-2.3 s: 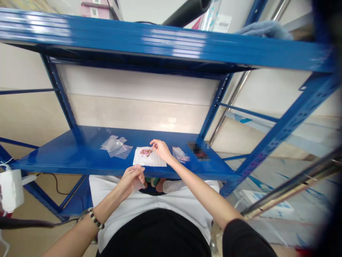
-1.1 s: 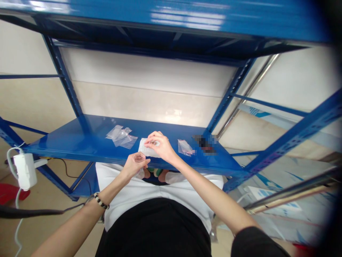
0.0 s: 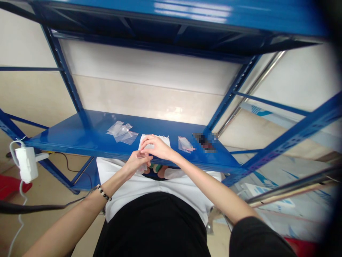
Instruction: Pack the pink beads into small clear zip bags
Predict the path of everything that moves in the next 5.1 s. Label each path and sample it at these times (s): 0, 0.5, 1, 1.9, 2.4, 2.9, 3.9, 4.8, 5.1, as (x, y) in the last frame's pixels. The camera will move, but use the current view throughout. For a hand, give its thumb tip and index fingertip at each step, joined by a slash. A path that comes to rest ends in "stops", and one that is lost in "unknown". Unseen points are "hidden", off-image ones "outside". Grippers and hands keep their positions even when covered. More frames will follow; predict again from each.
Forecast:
small clear zip bag: (142, 166) (143, 165) (144, 165) (150, 173) (163, 166) (163, 165) (161, 171) (160, 168) (161, 172)
left hand: (153, 157)/(149, 161) (153, 155)/(149, 158) (154, 157)/(151, 159) (162, 178)/(164, 174) (163, 175)/(162, 175) (163, 172)/(161, 172) (159, 161)/(157, 165) (159, 161)/(158, 165) (161, 164)/(159, 167)
right hand: (141, 151)/(141, 151) (154, 142)/(154, 142) (153, 143)/(153, 143) (158, 168)/(158, 171) (172, 163)/(171, 168) (172, 160)/(170, 161) (169, 164)/(167, 158) (167, 163)/(163, 159) (165, 164)/(163, 168)

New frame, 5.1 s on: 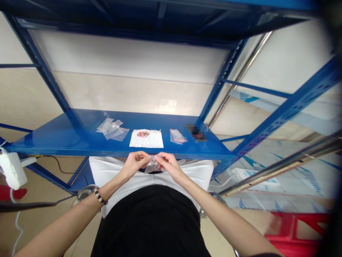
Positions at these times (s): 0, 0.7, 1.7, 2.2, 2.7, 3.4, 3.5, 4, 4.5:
small clear zip bag: (152, 165) (152, 168) (152, 168) (152, 165) (152, 166) (149, 167) (150, 166) (187, 142) (179, 130)
left hand: (151, 157)/(150, 160) (152, 160)/(152, 164) (152, 160)/(151, 163) (151, 157)/(149, 160) (151, 157)/(148, 160) (151, 158)/(147, 161) (151, 158)/(148, 161) (148, 158)/(145, 164) (156, 169)/(152, 172)
right hand: (156, 156)/(154, 161) (155, 159)/(154, 165) (155, 158)/(156, 164) (156, 156)/(157, 161) (155, 157)/(156, 160) (155, 159)/(154, 162) (156, 159)/(155, 163) (191, 132)/(188, 135) (182, 124)/(184, 122)

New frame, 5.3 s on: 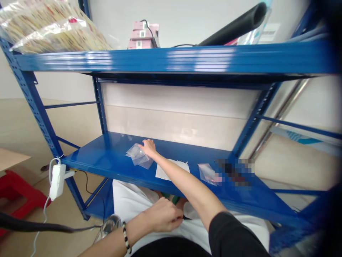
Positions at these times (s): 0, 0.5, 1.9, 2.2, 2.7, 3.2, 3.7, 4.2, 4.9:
small clear zip bag: (137, 150) (136, 142) (175, 201) (178, 202) (178, 204) (178, 201) (178, 199) (178, 202) (174, 206)
left hand: (180, 221)/(177, 223) (177, 206)/(174, 211) (180, 199)/(180, 202) (180, 202)/(184, 194) (180, 199)/(182, 200) (178, 197)/(180, 198) (178, 197)/(180, 197) (178, 200)/(180, 202) (181, 207)/(186, 207)
right hand: (140, 146)/(143, 145) (143, 141)/(143, 141) (181, 206)/(172, 195) (182, 202)/(177, 200) (185, 200)/(177, 195) (184, 200)/(177, 190) (184, 200)/(177, 190) (182, 202)/(177, 198) (181, 207)/(174, 202)

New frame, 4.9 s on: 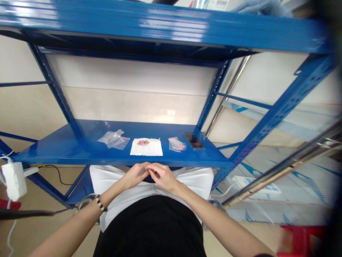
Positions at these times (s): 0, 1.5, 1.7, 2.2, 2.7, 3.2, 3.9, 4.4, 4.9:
small clear zip bag: (146, 171) hidden hidden hidden hidden hidden hidden (140, 164) (137, 164)
left hand: (152, 170)/(156, 170) (150, 181)/(153, 180) (150, 180)/(154, 176) (150, 182)/(151, 182) (148, 183)/(150, 182) (149, 182)/(150, 180) (151, 181)/(151, 181) (146, 163)/(142, 166) (146, 159)/(141, 163)
right hand: (151, 171)/(145, 168) (151, 188)/(149, 188) (149, 186)/(145, 185) (147, 189)/(144, 188) (149, 189)/(146, 189) (149, 187)/(150, 191) (149, 189)/(151, 190) (160, 162)/(151, 162) (150, 138)/(149, 139)

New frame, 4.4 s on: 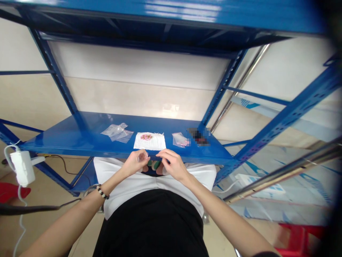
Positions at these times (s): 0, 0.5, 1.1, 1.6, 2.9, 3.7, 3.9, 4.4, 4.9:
right hand: (164, 157)/(155, 157) (154, 133)/(153, 134) (151, 134)/(152, 134) (154, 135)/(151, 135) (160, 135)/(154, 136) (155, 133)/(156, 134) (150, 132)/(150, 133) (138, 152)/(138, 153) (149, 134)/(149, 135)

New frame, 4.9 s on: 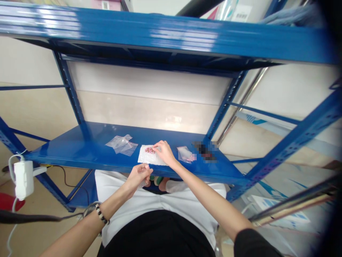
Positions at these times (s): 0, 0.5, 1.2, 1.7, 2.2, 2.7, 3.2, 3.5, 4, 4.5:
left hand: (154, 168)/(149, 171) (156, 170)/(150, 173) (156, 170)/(150, 175) (157, 170)/(150, 172) (156, 171)/(150, 172) (155, 170)/(149, 172) (153, 168)/(148, 172) (154, 167)/(151, 172) (157, 170)/(152, 175) (160, 178)/(153, 181)
right hand: (154, 147)/(153, 147) (153, 151)/(153, 152) (144, 164)/(143, 166) (155, 147)/(155, 148) (155, 150)/(154, 151) (147, 151)/(147, 151) (154, 145)/(153, 146) (156, 144)/(155, 144) (155, 145)/(155, 146) (148, 169)/(147, 171)

